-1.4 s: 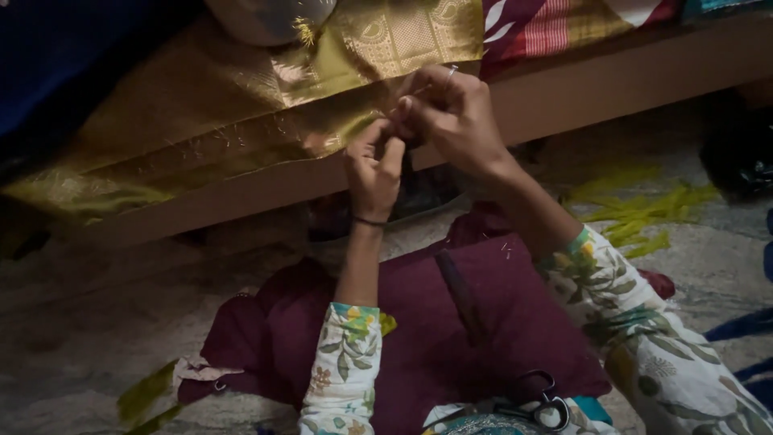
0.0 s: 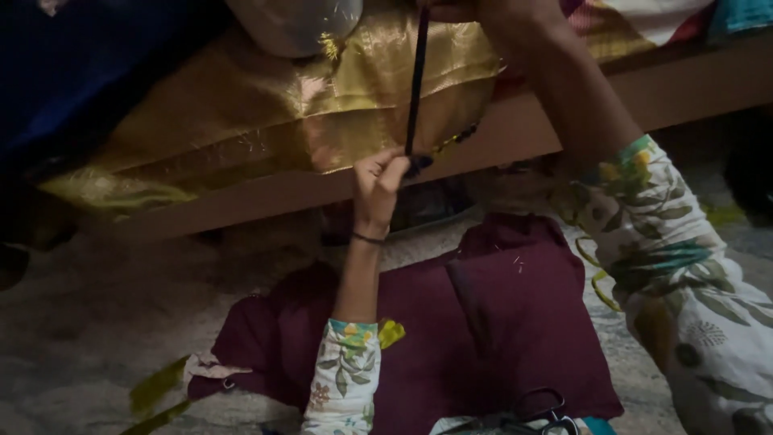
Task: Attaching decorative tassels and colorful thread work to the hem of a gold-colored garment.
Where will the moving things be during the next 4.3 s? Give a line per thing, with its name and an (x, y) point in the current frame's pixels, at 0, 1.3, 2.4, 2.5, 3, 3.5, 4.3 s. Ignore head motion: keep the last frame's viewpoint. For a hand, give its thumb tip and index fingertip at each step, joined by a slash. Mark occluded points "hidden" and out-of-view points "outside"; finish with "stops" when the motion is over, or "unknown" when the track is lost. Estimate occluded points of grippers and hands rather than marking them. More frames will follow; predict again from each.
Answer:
gold-bordered garment: (296, 109) (315, 108) (307, 104) (311, 105) (310, 103) (306, 99) (299, 111)
dark blue thread tassel: (417, 91) (415, 154) (417, 165) (418, 167) (417, 172) stops
dark hair comb: (469, 308) (469, 308) (465, 258) (488, 208) (496, 146) (494, 200) (495, 264)
left hand: (405, 155)/(421, 149) (401, 170)/(390, 162) (405, 141)/(418, 146) (407, 142)/(419, 149) (410, 143)/(416, 145) (411, 149)/(415, 157) (409, 159)/(418, 161)
right hand: (442, 1)/(433, 5) (398, 149)/(395, 160) (453, 254)/(446, 237) (469, 210)/(471, 191) (454, 170)/(438, 149) (462, 165)/(460, 160) (474, 248)/(468, 250)

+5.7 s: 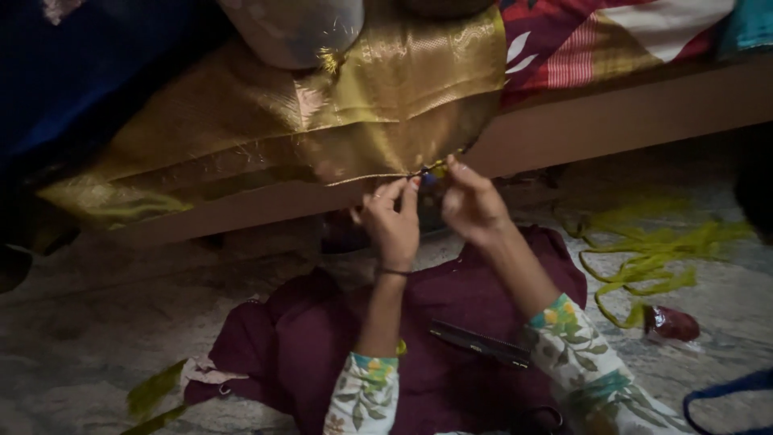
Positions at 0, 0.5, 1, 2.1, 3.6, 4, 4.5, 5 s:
gold-bordered garment: (304, 127) (314, 125) (312, 121) (308, 119) (345, 106) (341, 106) (336, 115) (345, 114)
dark blue thread tassel: (428, 185) (437, 182) (432, 181) (424, 177) (422, 171) (417, 173) stops
left hand: (416, 182)/(414, 182) (427, 188)/(420, 180) (414, 178)/(424, 177) (419, 173)/(419, 168) (412, 170)/(415, 165) (405, 174)/(411, 168) stops
right hand: (447, 169)/(444, 172) (422, 168)/(417, 179) (423, 187)/(411, 185) (372, 59)/(367, 59) outside outside outside outside

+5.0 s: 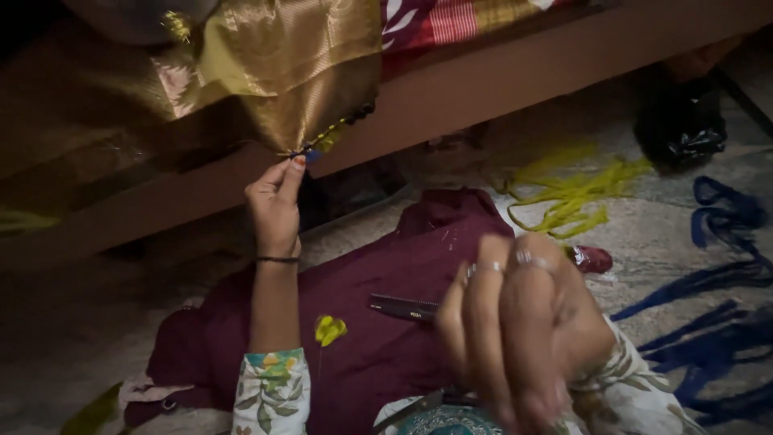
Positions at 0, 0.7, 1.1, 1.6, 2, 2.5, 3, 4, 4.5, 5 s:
gold-bordered garment: (211, 103) (194, 109) (184, 109) (191, 114) (191, 119) (205, 123) (195, 115) (186, 121) (185, 119) (187, 115)
dark blue thread tassel: (310, 158) (307, 158) (320, 153) (321, 175) (328, 162) (332, 167) (332, 165) (319, 169) (308, 172) (314, 167)
left hand: (299, 161)/(305, 155) (295, 160)/(300, 154) (307, 157)/(314, 152) (312, 160)/(324, 155) (325, 159)/(332, 155) (325, 169)/(320, 168) (322, 161)/(330, 155) (313, 167)/(319, 162) (311, 165)/(313, 164) (311, 164)/(311, 161)
right hand: (559, 393)/(546, 400) (565, 315)/(548, 308) (408, 231)/(406, 222) (320, 158)/(312, 148) (312, 119)/(315, 127) (285, 178)/(286, 164) (325, 163)/(319, 153) (329, 158)/(309, 152) (314, 161)/(306, 155) (307, 169)/(304, 164)

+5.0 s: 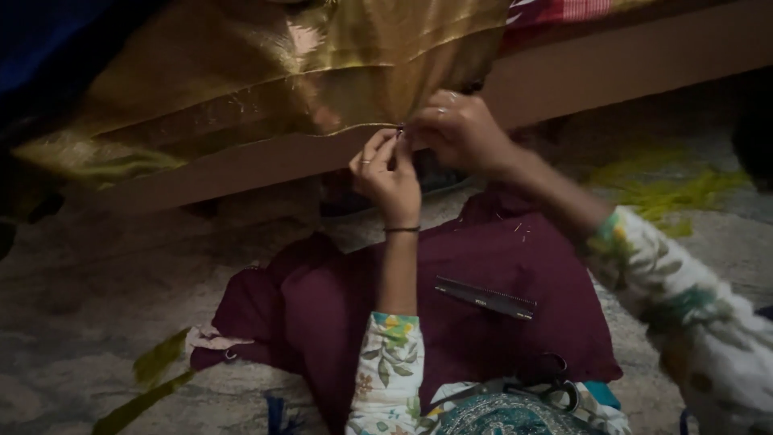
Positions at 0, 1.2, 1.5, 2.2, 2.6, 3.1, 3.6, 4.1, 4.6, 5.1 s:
gold-bordered garment: (296, 73) (285, 82) (283, 85) (298, 79) (310, 84) (308, 85) (305, 92) (300, 91) (295, 92) (304, 95)
dark blue thread tassel: (405, 140) (406, 142) (406, 156) (416, 147) (425, 152) (429, 154) (426, 163) (420, 156) (424, 165) (426, 166)
left hand: (403, 137)/(402, 134) (405, 139)/(406, 143) (402, 140)/(399, 141) (407, 130)/(407, 128) (419, 140)/(416, 136) (420, 136)/(422, 141) (417, 143)/(422, 145) (403, 138)/(402, 142) (415, 140)/(418, 139) (415, 139)/(415, 138)
right hand: (406, 139)/(405, 135) (415, 125)/(412, 122) (412, 128)/(405, 131) (428, 138)/(425, 139) (436, 139)/(434, 132) (438, 148)/(435, 135) (435, 149)/(433, 140) (439, 146)/(438, 145) (435, 144)/(433, 144) (435, 134)/(431, 115)

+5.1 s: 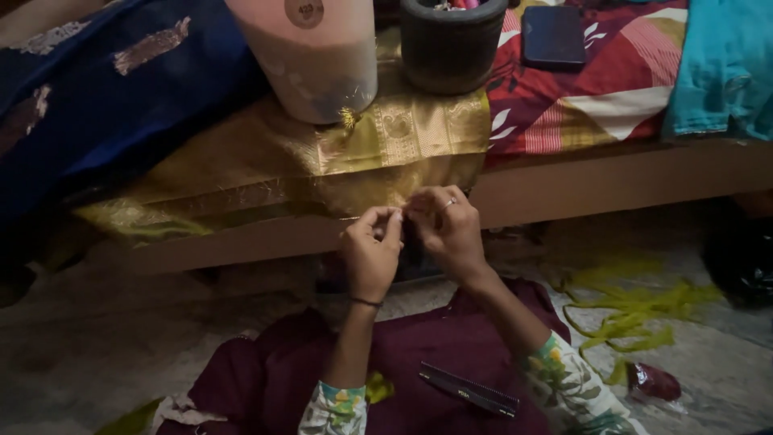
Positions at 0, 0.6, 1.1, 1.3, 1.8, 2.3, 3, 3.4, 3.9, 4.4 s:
dark blue thread tassel: (408, 236) (404, 226) (414, 239) (415, 238) (414, 218) (432, 210) (414, 217) (407, 206) (411, 214) (407, 216)
left hand: (400, 212)/(400, 211) (412, 212)/(404, 210) (409, 205)/(408, 203) (408, 207)/(407, 206) (399, 201)/(398, 207) (413, 173)/(426, 194) (400, 198)/(403, 183) (411, 211)/(398, 195) (406, 207)/(395, 202) (410, 200)/(383, 196)
right hand: (416, 210)/(414, 194) (421, 208)/(421, 201) (421, 211)/(419, 208) (422, 213)/(420, 209) (432, 202)/(432, 200) (442, 181)/(439, 182) (436, 248)/(438, 242) (484, 362)/(467, 362) (511, 390)/(495, 386) outside/(513, 430)

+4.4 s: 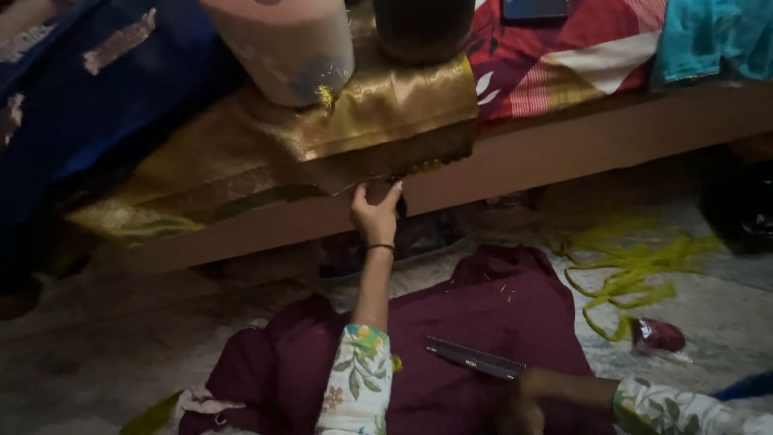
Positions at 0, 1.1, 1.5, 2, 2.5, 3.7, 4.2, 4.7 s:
dark blue thread tassel: (400, 201) (394, 208) (388, 207) (389, 205) (388, 203) (391, 205) (385, 206) (384, 208)
black-handled scissors: hidden (492, 299) (465, 257) (460, 251) (464, 248) (488, 220) (475, 202) (456, 201)
left hand: (401, 184)/(375, 184) (380, 200)/(383, 200) (374, 202)/(378, 202) (377, 201)/(381, 201) (378, 198)/(382, 200) (386, 201)/(394, 199) (384, 205)/(394, 204) (384, 209)/(390, 224)
right hand: (539, 410)/(523, 403) (514, 337)/(510, 335) (490, 299)/(501, 300) (486, 290)/(495, 295) (481, 289)/(488, 292) (511, 257)/(525, 247) (509, 243)/(514, 206) (489, 233)/(488, 198)

